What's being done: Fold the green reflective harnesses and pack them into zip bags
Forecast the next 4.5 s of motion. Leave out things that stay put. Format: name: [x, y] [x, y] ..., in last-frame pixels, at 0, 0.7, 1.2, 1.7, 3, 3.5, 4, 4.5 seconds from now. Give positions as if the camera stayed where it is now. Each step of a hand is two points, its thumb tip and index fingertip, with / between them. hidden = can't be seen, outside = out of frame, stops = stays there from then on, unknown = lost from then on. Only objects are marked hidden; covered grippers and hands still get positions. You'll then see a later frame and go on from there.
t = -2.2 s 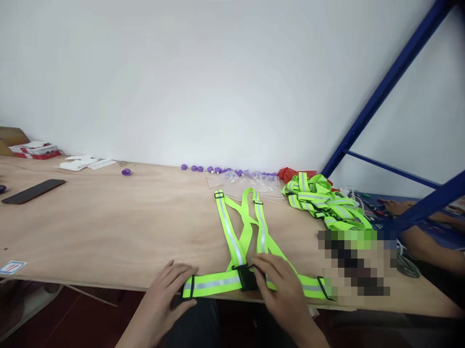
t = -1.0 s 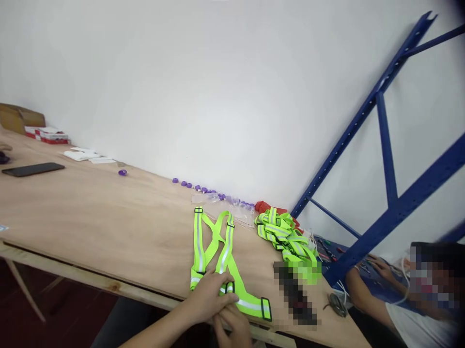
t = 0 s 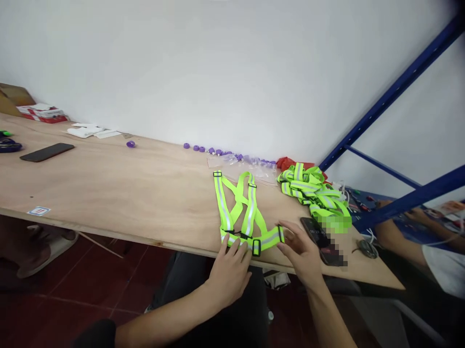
green reflective harness: [240, 217] [232, 208] [235, 212] [237, 215] [241, 214] [242, 212] [244, 229] [244, 221]
left hand: [253, 271]/[255, 250] [217, 248]/[224, 238] [222, 248]/[224, 248] [229, 251]/[229, 234] [240, 233]/[233, 235] [239, 235]/[239, 226] [233, 251]/[239, 239] [234, 223]/[238, 225]
right hand: [276, 240]/[276, 222] [218, 236]/[213, 223] [230, 252]/[230, 233] [239, 246]/[232, 231] [246, 226]/[240, 224] [243, 248]/[242, 228] [247, 255]/[250, 235] [250, 226]/[253, 221]

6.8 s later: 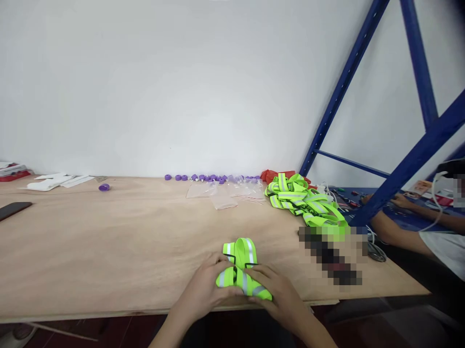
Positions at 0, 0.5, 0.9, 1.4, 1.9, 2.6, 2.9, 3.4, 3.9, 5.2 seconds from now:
green reflective harness: [242, 273] [244, 256] [245, 254] [250, 259] [265, 258] [295, 285] [275, 276] [281, 279] [278, 288] [260, 315]
clear plastic zip bag: [222, 199] [222, 199] [222, 199] [222, 199] [222, 199] [236, 212] [247, 229] [234, 239] [241, 240] [251, 242]
left hand: [243, 292]/[239, 269] [235, 236]/[231, 243] [233, 233]/[232, 244] [240, 229]/[242, 236] [243, 211]/[241, 200] [227, 221]/[235, 221] [243, 249]/[254, 234] [244, 275]/[268, 259] [245, 312]/[261, 299] [243, 246]/[247, 247]
right hand: [249, 295]/[241, 271] [246, 248]/[247, 248] [244, 243]/[248, 247] [241, 256]/[240, 236] [265, 250]/[265, 240] [296, 280]/[294, 267] [278, 268]/[274, 253] [282, 271]/[277, 249] [288, 281]/[278, 253] [261, 315]/[249, 259]

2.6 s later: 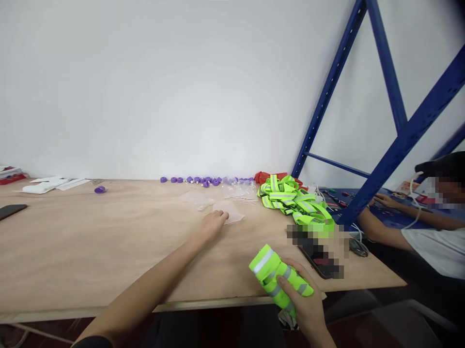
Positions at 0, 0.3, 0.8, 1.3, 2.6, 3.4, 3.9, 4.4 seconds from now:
green reflective harness: [279, 278] [261, 270] [266, 272] [264, 282] [244, 305] [257, 299] [248, 326] [237, 346]
clear plastic zip bag: [227, 212] [236, 226] [222, 235] [228, 235] [239, 239] [238, 246] [223, 258] [211, 257]
left hand: [219, 220]/[227, 220] [232, 246]/[244, 232] [231, 269]/[253, 253] [228, 300]/[241, 286] [232, 243]/[237, 245] [216, 273]/[227, 289] [219, 270]/[243, 245] [204, 264]/[226, 232]
right hand: [279, 272]/[280, 262] [262, 261]/[262, 249] [266, 264]/[265, 246] [271, 273]/[265, 249] [244, 304]/[237, 255] [261, 301]/[255, 268] [255, 338]/[240, 293] outside/[232, 294]

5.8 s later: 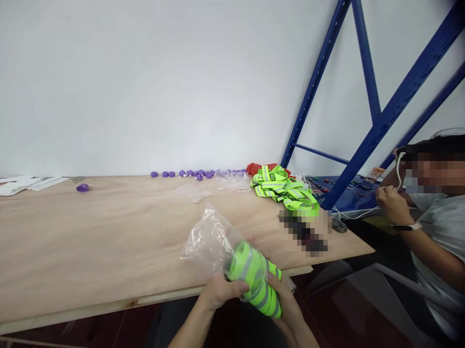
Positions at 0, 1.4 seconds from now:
green reflective harness: [254, 277] [241, 258]
right hand: [267, 268]/[260, 250] [258, 281]/[253, 263]

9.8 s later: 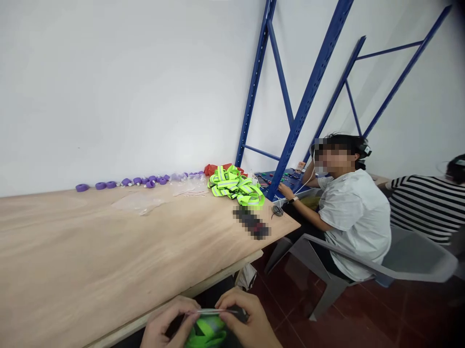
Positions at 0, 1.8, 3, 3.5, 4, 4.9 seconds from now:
green reflective harness: [206, 332] [204, 334] [233, 175] [232, 169] [217, 173] [159, 186]
clear plastic zip bag: [206, 327] [206, 330] [233, 173] [232, 168] [217, 172] [159, 185]
clear plastic zip bag: [139, 203] [139, 203] [139, 203] [139, 203] [118, 207] [189, 254]
right hand: [219, 312]/[217, 312] [212, 341]/[204, 321] [236, 176]/[230, 170] [237, 168]/[237, 164] unknown

